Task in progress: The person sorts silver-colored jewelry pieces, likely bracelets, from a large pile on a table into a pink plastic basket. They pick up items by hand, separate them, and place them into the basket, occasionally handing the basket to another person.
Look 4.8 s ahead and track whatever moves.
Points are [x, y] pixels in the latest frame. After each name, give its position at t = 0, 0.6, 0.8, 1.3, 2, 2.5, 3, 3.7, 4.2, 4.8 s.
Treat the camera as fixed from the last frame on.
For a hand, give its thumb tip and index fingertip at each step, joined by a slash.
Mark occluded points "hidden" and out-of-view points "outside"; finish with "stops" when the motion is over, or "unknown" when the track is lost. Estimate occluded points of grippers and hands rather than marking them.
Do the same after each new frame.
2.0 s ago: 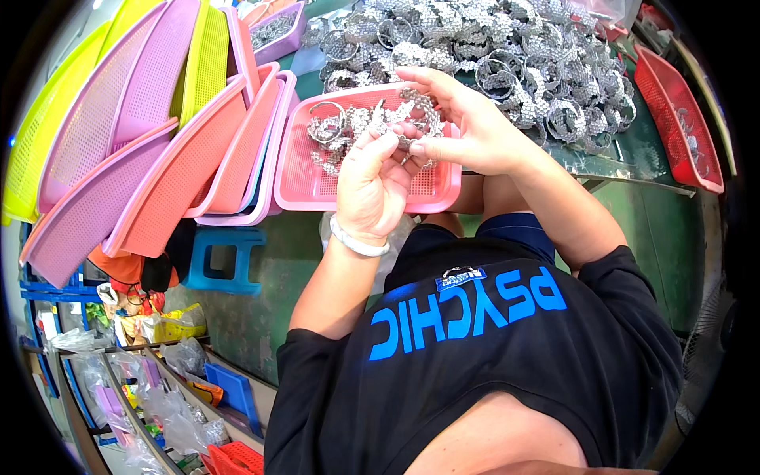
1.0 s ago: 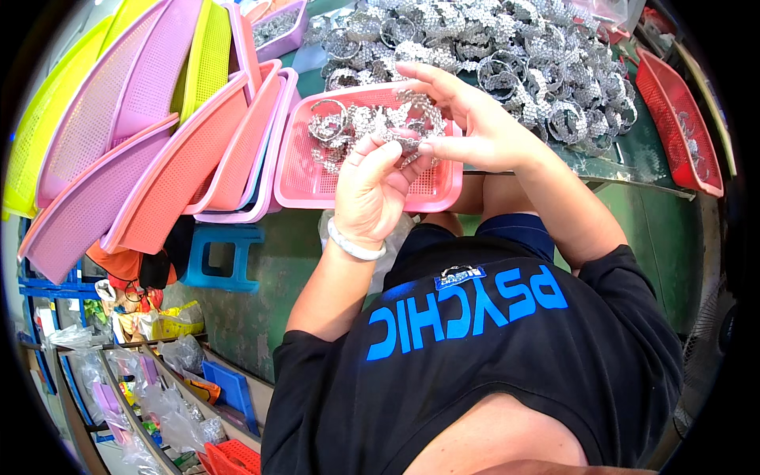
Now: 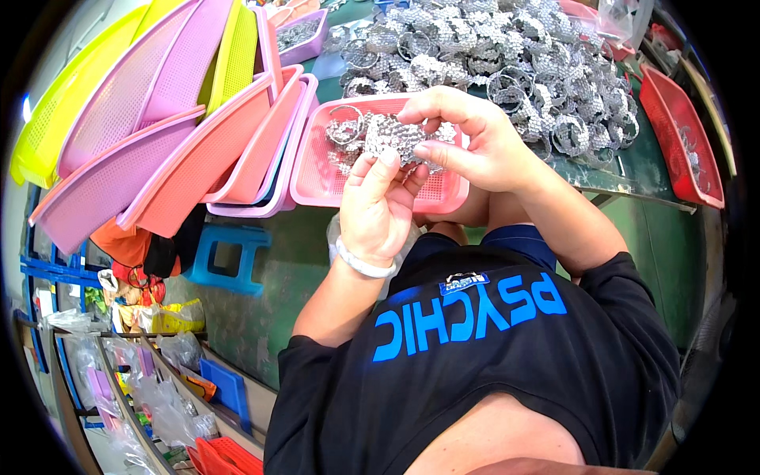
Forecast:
silver textured cuff bracelet: [400, 142] [298, 273] [270, 293] [207, 293] [192, 254] [189, 228] [184, 226] [181, 221] hidden hidden
left hand: [380, 156]/[389, 134] [316, 294]/[310, 281] [281, 306]/[276, 296] [221, 301]/[215, 302] [194, 256]/[193, 256] [188, 230]/[187, 227] [181, 227]/[181, 225] [176, 225]/[175, 221] [162, 219]/[163, 213] [243, 246]/[250, 243]
right hand: [425, 149]/[407, 120] [334, 287]/[320, 283] [311, 305]/[297, 305] [416, 190]/[404, 190] [467, 97]/[457, 93] [479, 99]/[471, 92] [482, 104]/[470, 97] [494, 117]/[484, 109] [485, 127]/[481, 117] [434, 124]/[410, 105]

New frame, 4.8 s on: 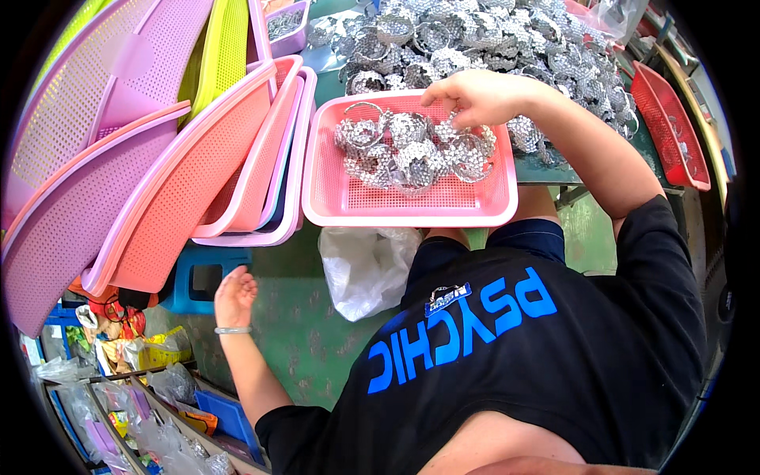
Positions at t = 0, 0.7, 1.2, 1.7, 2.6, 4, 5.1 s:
silver textured cuff bracelet: [451, 126] [409, 125] [399, 118] [399, 118] [396, 117] [378, 135] [428, 132]
left hand: [234, 274]/[242, 269] [404, 143]/[392, 115] [404, 141]/[381, 102] [395, 139]/[384, 103] [361, 127]/[384, 99] [364, 122]/[411, 110] [446, 164]/[395, 87]
right hand: [461, 124]/[431, 103] [438, 126]/[405, 85] [438, 135]/[418, 75] [430, 133]/[417, 77] [437, 134]/[420, 76] [458, 144]/[438, 91] [450, 149]/[435, 76]

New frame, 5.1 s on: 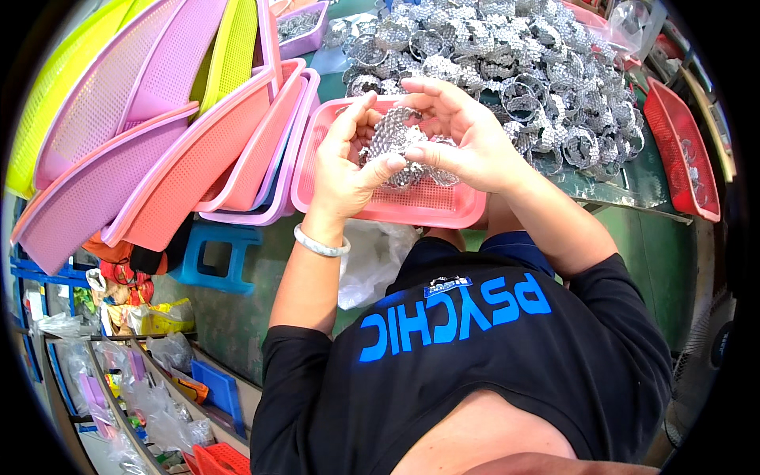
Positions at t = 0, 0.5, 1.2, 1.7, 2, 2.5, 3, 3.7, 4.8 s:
left hand: [405, 165]/[371, 94] [408, 151]/[388, 110] [414, 148]/[398, 111] [416, 146]/[374, 112] [411, 147]/[373, 111] [406, 149]/[357, 112] [409, 150]/[392, 119] [405, 154]/[399, 132] [389, 150]/[402, 146]
right hand: [413, 152]/[405, 84] [424, 136]/[426, 74] [430, 122]/[423, 82] [429, 128]/[430, 88] [407, 148]/[419, 92] [420, 141]/[420, 77] [425, 148]/[413, 78] [429, 148]/[416, 74] [432, 143]/[413, 84]

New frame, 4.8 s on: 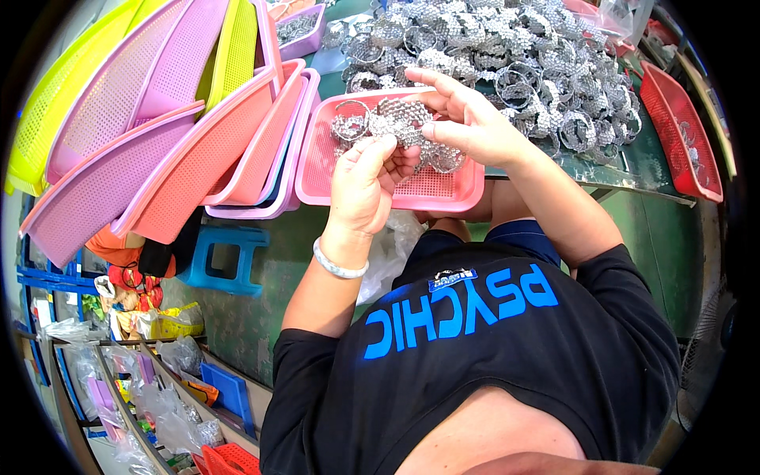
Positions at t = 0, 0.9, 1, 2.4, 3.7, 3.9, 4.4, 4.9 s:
silver textured cuff bracelet: [400, 122] [417, 121] [417, 121] hidden hidden hidden hidden hidden
silver textured cuff bracelet: [350, 121] [350, 121] [350, 121] [350, 121] [350, 121] [352, 118] [312, 98] [338, 99]
left hand: [386, 138]/[399, 133] [397, 136]/[415, 132] [398, 137]/[416, 132] [378, 146]/[384, 132] [355, 152]/[351, 132] [362, 136]/[354, 130] [337, 100]/[338, 104] [350, 112]/[344, 112]
right hand: [427, 130]/[407, 75] [442, 129]/[418, 78] [442, 129]/[418, 77] [589, 81]/[605, 43] [584, 78]/[580, 57] [480, 94]/[467, 70] [435, 111]/[421, 91] [394, 119]/[378, 95]

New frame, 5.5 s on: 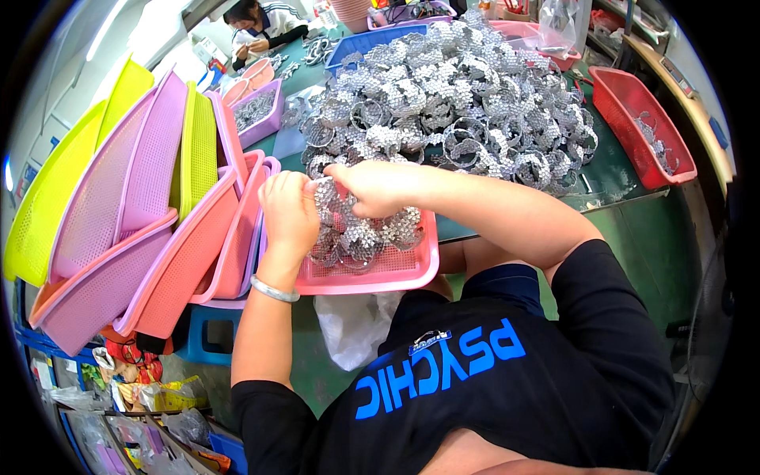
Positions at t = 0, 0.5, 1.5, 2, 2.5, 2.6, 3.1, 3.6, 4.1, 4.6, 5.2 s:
silver textured cuff bracelet: [325, 192] [300, 171] [316, 188] [323, 190] [325, 190] [325, 191] [320, 191] [338, 217] hidden hidden hidden
red plastic basket with bracelets: [642, 126] [642, 126] [642, 126] [642, 126] [642, 126] [642, 126] [642, 126] [642, 126] [638, 127] [582, 162] [303, 302]
left hand: [308, 183]/[306, 185] [262, 175]/[278, 166] [295, 198]/[314, 189] [300, 207]/[322, 189] [300, 207]/[319, 192] [299, 207]/[318, 192] [312, 206]/[319, 195] [330, 226]/[335, 230] [330, 266]/[322, 254] [354, 311]/[339, 295] outside/[329, 424]
right hand: [361, 209]/[332, 171] [338, 198]/[331, 132] [354, 199]/[348, 129] [359, 194]/[351, 137] unknown

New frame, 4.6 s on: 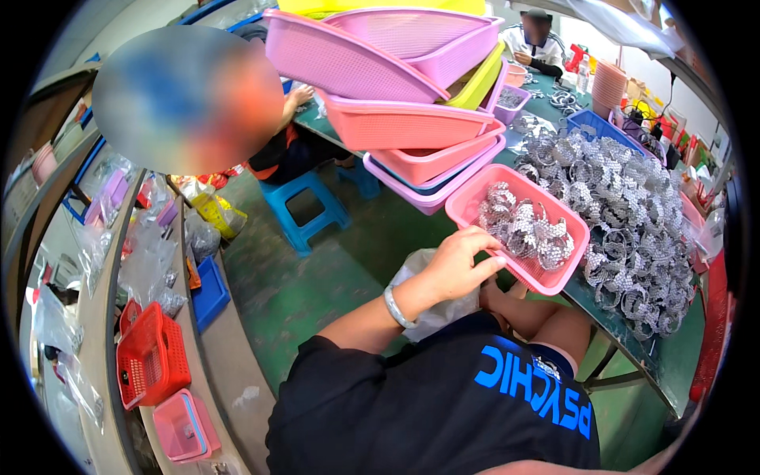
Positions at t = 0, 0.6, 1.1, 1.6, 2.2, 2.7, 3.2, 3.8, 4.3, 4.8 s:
red plastic basket with bracelets: [668, 328] [490, 227] [317, 297] [306, 258] [306, 241] [306, 231] [315, 224] [316, 212] [320, 214] [326, 221]
left hand: [500, 264]/[498, 247] [390, 362]/[422, 311] [265, 352]/[301, 339] [293, 299]/[304, 289] [290, 270]/[294, 271] [293, 261]/[297, 260] [300, 254]/[306, 255] [299, 239]/[308, 240] [303, 243]/[310, 243] [309, 250]/[317, 251]

